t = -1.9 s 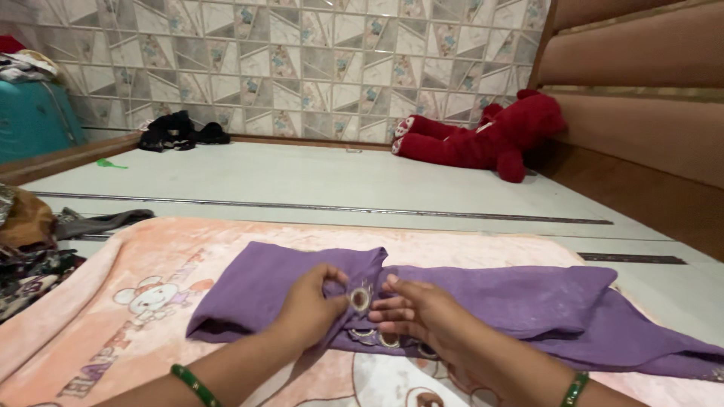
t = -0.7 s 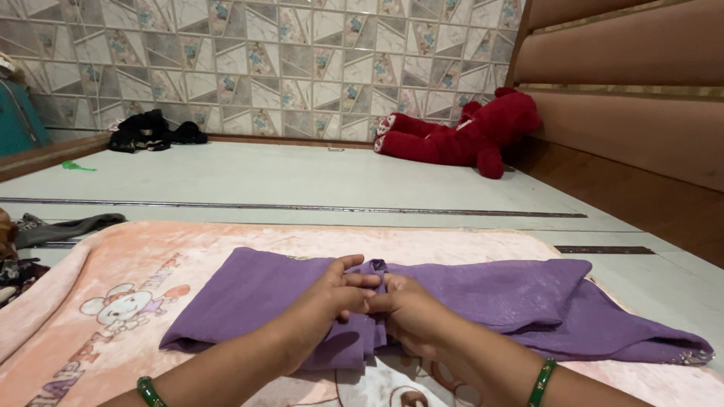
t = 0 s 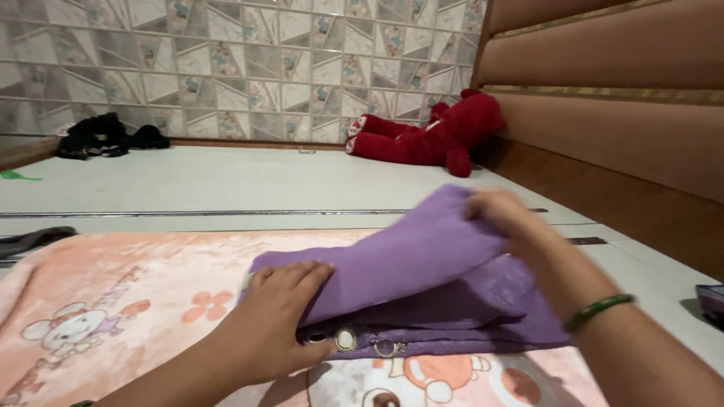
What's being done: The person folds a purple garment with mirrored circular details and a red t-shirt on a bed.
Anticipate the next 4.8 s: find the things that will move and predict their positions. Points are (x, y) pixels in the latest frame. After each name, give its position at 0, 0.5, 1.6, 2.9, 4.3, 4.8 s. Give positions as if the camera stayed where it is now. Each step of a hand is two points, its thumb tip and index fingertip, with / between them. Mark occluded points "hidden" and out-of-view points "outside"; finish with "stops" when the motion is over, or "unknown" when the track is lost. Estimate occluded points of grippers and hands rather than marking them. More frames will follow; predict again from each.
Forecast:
purple garment with mirror details: (419, 283) (444, 299) (442, 302) (462, 302) (416, 307) (465, 300)
left hand: (329, 349)/(328, 262) (326, 351)/(334, 297) (326, 348)/(347, 315) (366, 304)/(349, 267) (303, 290)/(287, 307) (423, 190)/(415, 195)
right hand: (468, 215)/(468, 214) (563, 254)/(551, 246) (476, 261)/(473, 238) (376, 305)/(377, 272) (505, 248)/(506, 235) (550, 220)/(534, 235)

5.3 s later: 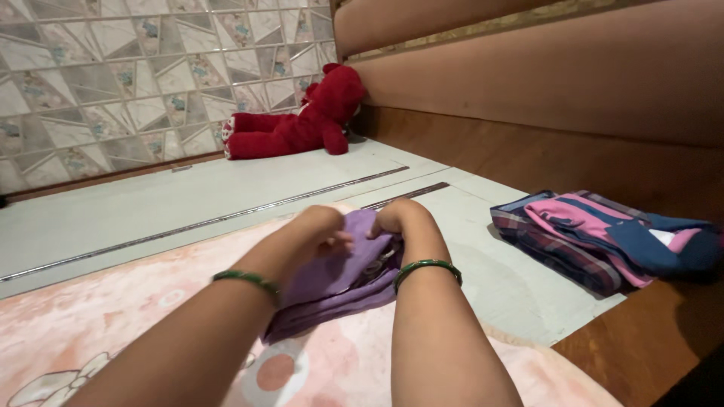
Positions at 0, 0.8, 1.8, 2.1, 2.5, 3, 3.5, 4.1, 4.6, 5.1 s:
purple garment with mirror details: (339, 277) (329, 268) (336, 252) (320, 221) (310, 233) (302, 280) (309, 292) (353, 256) (590, 214) (588, 211)
left hand: (339, 226)/(346, 230) (267, 281)/(260, 298) (277, 240)/(288, 251) (260, 238)/(269, 238) (232, 222)/(260, 228) (256, 259)/(270, 281) (245, 264)/(263, 293) (325, 251)/(334, 264) (605, 210)/(557, 229) (688, 253)/(620, 256)
right hand: (368, 230)/(382, 225) (364, 257)/(364, 235) (320, 276)/(318, 258) (325, 207)/(315, 195) (336, 178)/(336, 174) (326, 252)/(343, 261) (345, 271)/(353, 271) (395, 236)/(388, 214) (647, 199)/(655, 182) (599, 213)/(609, 197)

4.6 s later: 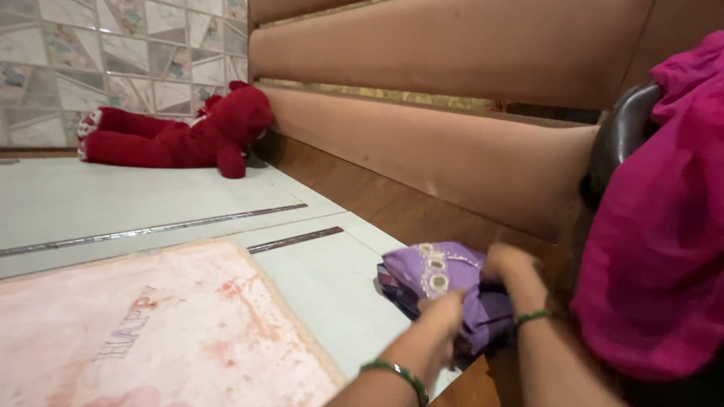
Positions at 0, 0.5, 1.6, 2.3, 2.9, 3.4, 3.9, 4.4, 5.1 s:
left hand: (462, 285)/(425, 295) (514, 328)/(470, 324) outside unknown
right hand: (489, 272)/(494, 257) (457, 283)/(464, 267) outside unknown

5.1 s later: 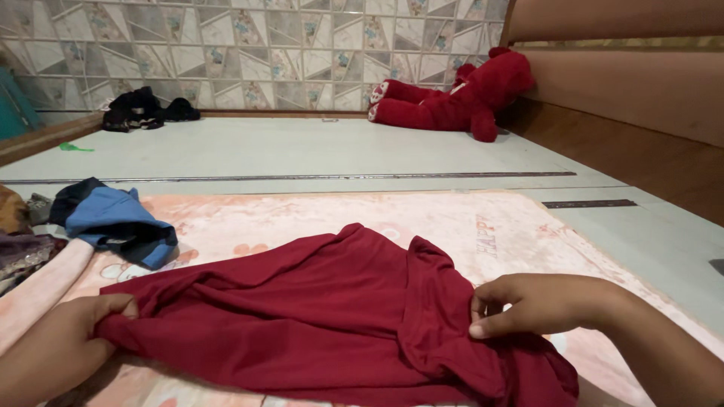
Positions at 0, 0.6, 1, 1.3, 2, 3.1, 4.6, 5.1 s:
red t-shirt: (328, 322) (345, 296) (338, 307) (333, 313) (331, 306) (334, 306) (357, 330) (360, 330)
left hand: (106, 351)/(118, 338) (122, 338)/(131, 312) (130, 326)/(139, 307) (125, 325)/(132, 305) (145, 320)/(146, 303) (143, 341)/(151, 322) (155, 352)/(164, 333) (162, 341)/(173, 323)
right hand: (476, 343)/(482, 334) (537, 278)/(529, 281) (499, 297)/(490, 287) (516, 324)/(491, 322) (511, 291)/(500, 279) (558, 335)/(532, 326) (608, 290)/(615, 306) (593, 285)/(594, 301)

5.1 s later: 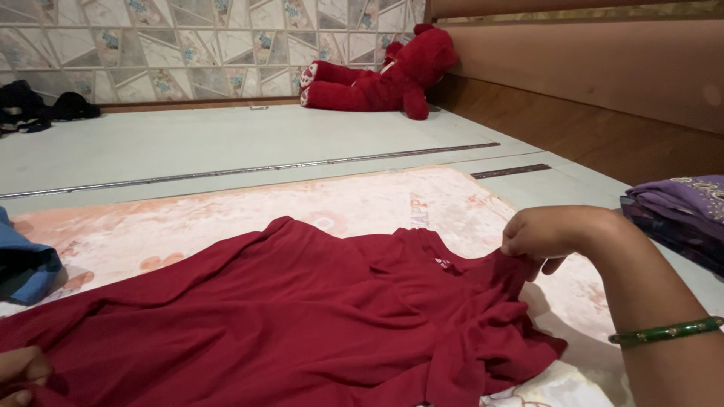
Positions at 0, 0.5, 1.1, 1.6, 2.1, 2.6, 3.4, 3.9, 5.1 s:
red t-shirt: (288, 326) (284, 326) (275, 311) (246, 316) (244, 256) (234, 256) (228, 265) (240, 263) (255, 308)
left hand: (51, 378)/(66, 355) (56, 366)/(74, 343) (31, 343)/(26, 327) outside/(4, 279) (74, 265)/(23, 270) (67, 293)/(47, 314) (11, 277)/(12, 278) (67, 369)/(47, 331) outside/(6, 392)
right hand: (506, 246)/(509, 261) (488, 326)/(453, 269) (469, 287)/(453, 270) (576, 156)/(544, 147) (430, 222)/(443, 199) (402, 241)/(419, 252) (448, 200)/(445, 212) (430, 255)/(447, 205) (506, 294)/(490, 283)

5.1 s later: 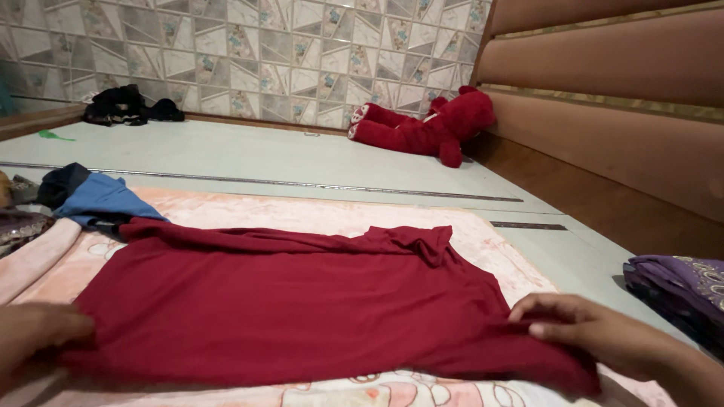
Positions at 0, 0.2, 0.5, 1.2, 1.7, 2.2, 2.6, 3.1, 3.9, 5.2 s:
red t-shirt: (305, 308) (311, 293) (304, 311) (333, 312) (338, 286) (298, 304) (302, 303) (329, 303) (312, 276) (305, 279)
left hand: (58, 368)/(92, 340) (52, 340)/(78, 324) (60, 340)/(85, 319) (311, 311)/(317, 289) (272, 264)/(278, 250) (160, 247)/(161, 245) (174, 247)/(162, 251) (172, 248)/(158, 250) (165, 206)/(159, 202) (147, 240)/(121, 247)
right hand: (527, 335)/(513, 324) (563, 329)/(546, 324) (572, 396)/(551, 375) (511, 313)/(519, 303) (474, 273)/(478, 252) (445, 244)/(438, 246) (441, 239)/(434, 243) (422, 230)/(423, 219) (417, 223)/(419, 212) (356, 245)/(350, 225)

